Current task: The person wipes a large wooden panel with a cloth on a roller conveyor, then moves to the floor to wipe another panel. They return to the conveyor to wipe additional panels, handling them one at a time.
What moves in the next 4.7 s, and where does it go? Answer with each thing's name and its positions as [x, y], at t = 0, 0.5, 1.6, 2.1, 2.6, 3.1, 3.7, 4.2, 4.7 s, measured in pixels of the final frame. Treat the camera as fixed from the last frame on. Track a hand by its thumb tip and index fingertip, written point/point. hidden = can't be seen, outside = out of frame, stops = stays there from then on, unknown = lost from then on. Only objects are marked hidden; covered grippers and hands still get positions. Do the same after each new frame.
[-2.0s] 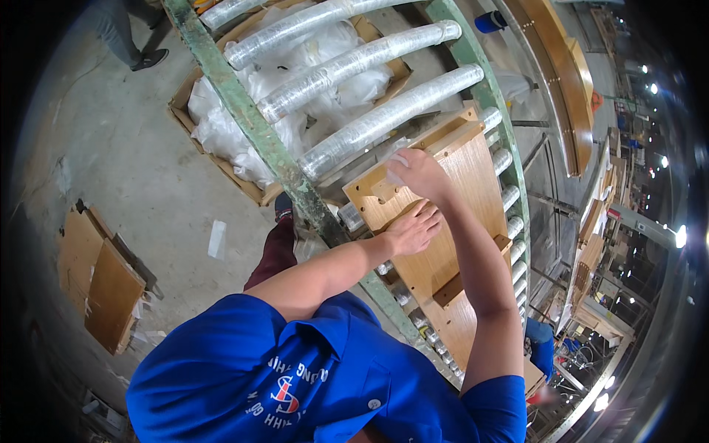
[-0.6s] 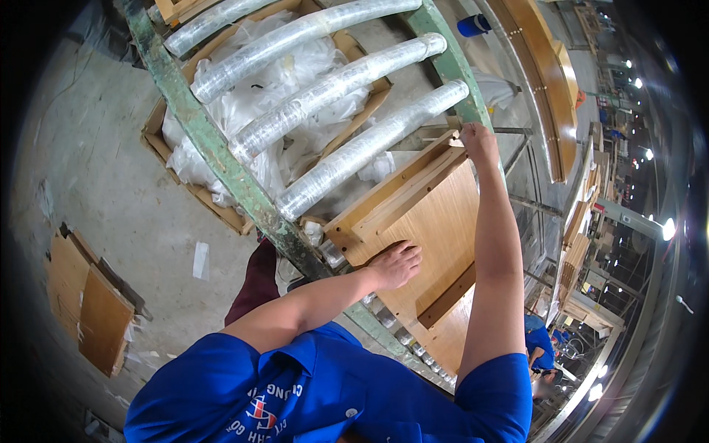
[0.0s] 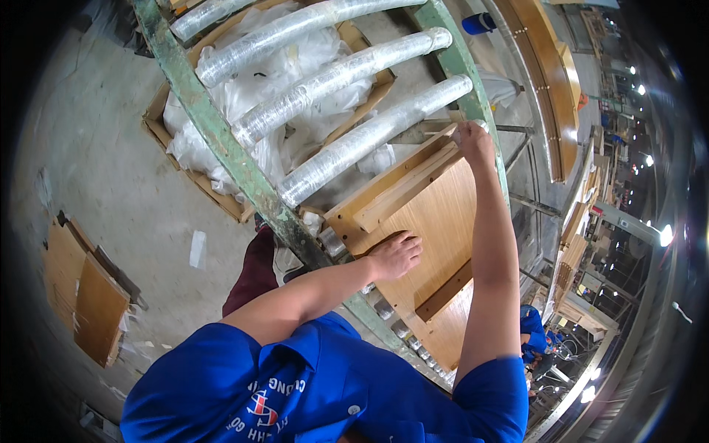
small folded whitish cloth: [459, 133] [422, 163] [362, 214] [356, 223] [358, 241] [359, 242] [385, 288] [397, 309] [407, 321]
left hand: [413, 265]/[417, 257] [412, 264]/[415, 255] [418, 259]/[423, 250] [366, 290]/[372, 285] [277, 257]/[281, 251] [287, 253]/[290, 248] [345, 271]/[349, 267] [389, 282]/[393, 278] [402, 279]/[418, 268]
right hand: [460, 122]/[464, 126] [427, 149]/[430, 154] [367, 201]/[368, 199] [361, 211]/[364, 203] [364, 235]/[365, 228] [367, 238]/[365, 233] [395, 285]/[389, 281] [408, 307]/[403, 303] [416, 321]/[411, 316]

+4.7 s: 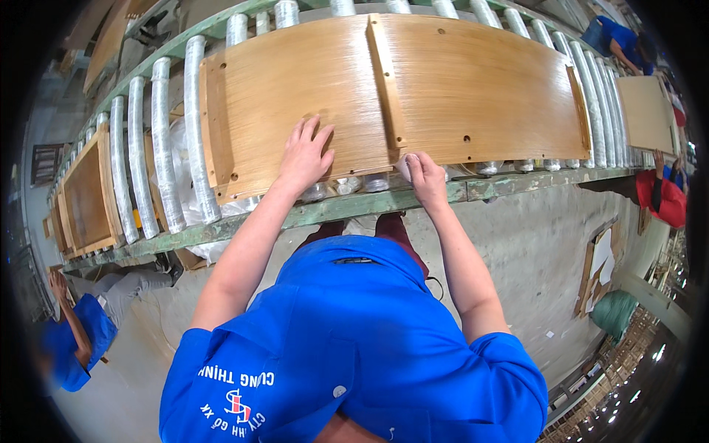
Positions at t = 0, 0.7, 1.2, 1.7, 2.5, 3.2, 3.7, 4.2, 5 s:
small folded whitish cloth: [405, 167] [475, 163] [515, 161] [546, 164] [571, 161] [584, 163] [590, 174] [573, 227] [552, 358]
long wooden panel with battens: [408, 91] [432, 95] [450, 92] [477, 85] stops
left hand: [332, 150]/[330, 126] [352, 148]/[336, 116] [356, 147]/[333, 112] [349, 147]/[325, 110] [344, 149]/[322, 107] [348, 150]/[324, 105] [362, 148]/[330, 103] [364, 142]/[339, 99] [502, 311]/[501, 307]
right hand: [411, 156]/[409, 157] [486, 155]/[481, 155] [524, 154]/[519, 154] [556, 159]/[550, 158] [579, 160]/[573, 159] [594, 163]/[588, 162] [595, 179]/[591, 170] [575, 229]/[577, 222] [554, 357]/[560, 353]

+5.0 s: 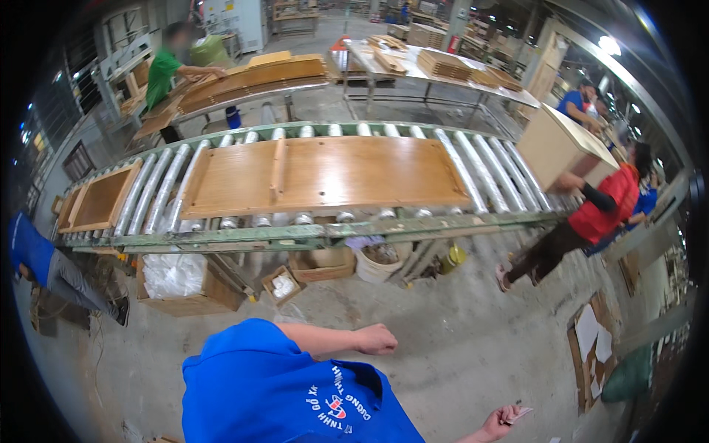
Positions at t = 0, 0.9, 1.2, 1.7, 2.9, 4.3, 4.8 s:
small folded whitish cloth: [517, 415] outside outside [607, 422] [633, 376] [600, 382] [598, 383]
left hand: [391, 352]/[390, 349] [493, 337]/[489, 334] [554, 359]/[552, 357] [558, 361]/[555, 356] [593, 359]/[589, 359] [575, 341]/[573, 339] [592, 354]/[592, 351]
right hand: [520, 414]/[526, 405] outside outside [607, 426]/[611, 418] [634, 377]/[634, 371] [598, 382]/[599, 378] [597, 384]/[598, 379]

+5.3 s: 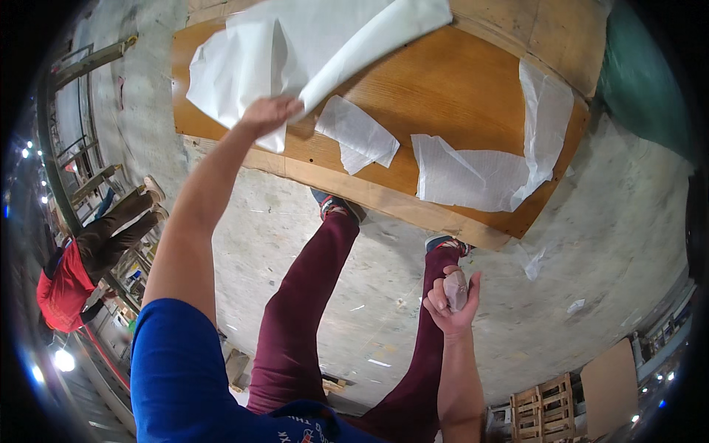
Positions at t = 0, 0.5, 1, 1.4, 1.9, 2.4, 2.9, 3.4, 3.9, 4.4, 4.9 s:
small folded whitish cloth: [455, 290] [468, 297] [496, 312] [513, 367] [581, 437] hidden hidden hidden hidden hidden hidden
bunch of white foam wrapping sheets: [288, 61] [340, 121] [473, 119] [304, 163] [332, 381] [119, 433] hidden hidden hidden hidden hidden
left hand: [305, 113]/[312, 94] [400, 150]/[393, 135] [524, 182]/[539, 169] [250, 190]/[242, 169] [294, 368]/[293, 343] [111, 416]/[80, 348] unknown
right hand: [481, 273]/[450, 270] [493, 283]/[462, 277] [516, 302]/[497, 291] [536, 353]/[524, 350] [600, 429]/[597, 430] unknown

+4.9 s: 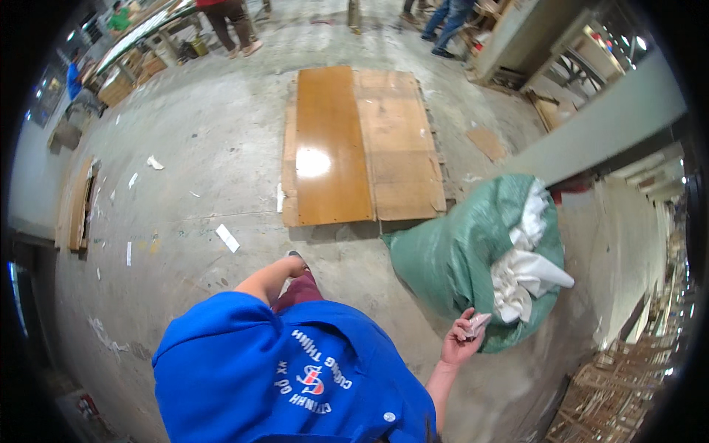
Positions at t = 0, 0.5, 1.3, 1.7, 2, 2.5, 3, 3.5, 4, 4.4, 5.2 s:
small folded whitish cloth: [476, 326] [328, 136] [269, 36] [281, 37] [280, 50] [263, 68] [250, 95] [235, 108] [251, 67] [289, 63] [305, 60]
left hand: [303, 272]/[306, 268] [202, 233]/[204, 231] [179, 150]/[183, 152] [197, 90]/[199, 92] [229, 56]/[232, 58] [253, 69]/[255, 72] [290, 82]/[293, 85] [297, 86]/[299, 92] [262, 94]/[265, 99] [267, 76]/[271, 83] [277, 83]/[283, 79]
right hand: [483, 327]/[480, 312] [335, 133]/[327, 124] [277, 30]/[267, 31] [287, 34]/[286, 32] [290, 47]/[289, 42] [268, 69]/[272, 64] [253, 99]/[258, 92] [232, 110]/[241, 105] [249, 66]/[257, 59] [290, 63]/[292, 58] [305, 57]/[307, 58]

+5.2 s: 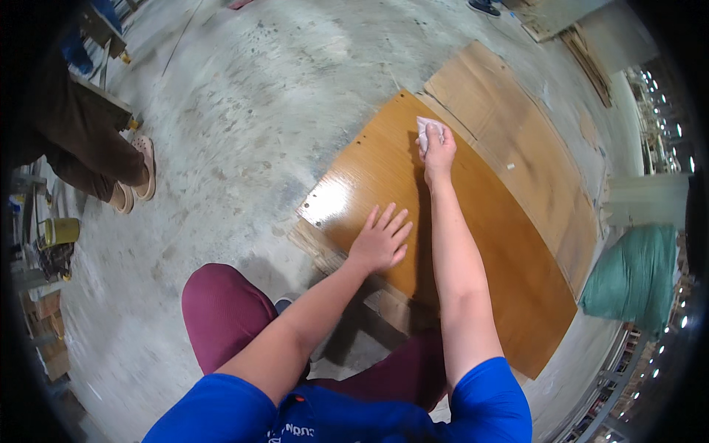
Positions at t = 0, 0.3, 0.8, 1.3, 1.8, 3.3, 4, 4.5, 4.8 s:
small folded whitish cloth: [429, 131] [416, 102] [417, 101] [413, 106] [386, 136] [328, 203] [324, 208] [335, 219] [346, 227]
left hand: [405, 247]/[410, 225] [404, 249]/[408, 228] [405, 253]/[409, 233] [398, 281]/[400, 259] [356, 349]/[357, 343] [365, 364]/[367, 357] [369, 366]/[371, 358] [370, 368]/[373, 360] [373, 371]/[377, 362]
right hand: [431, 123]/[427, 122] [413, 94]/[419, 95] [415, 92]/[420, 93] [412, 96]/[417, 100] [386, 124]/[391, 127] [324, 195]/[331, 196] [322, 200]/[329, 198] [331, 210]/[338, 210] [343, 219]/[352, 222]

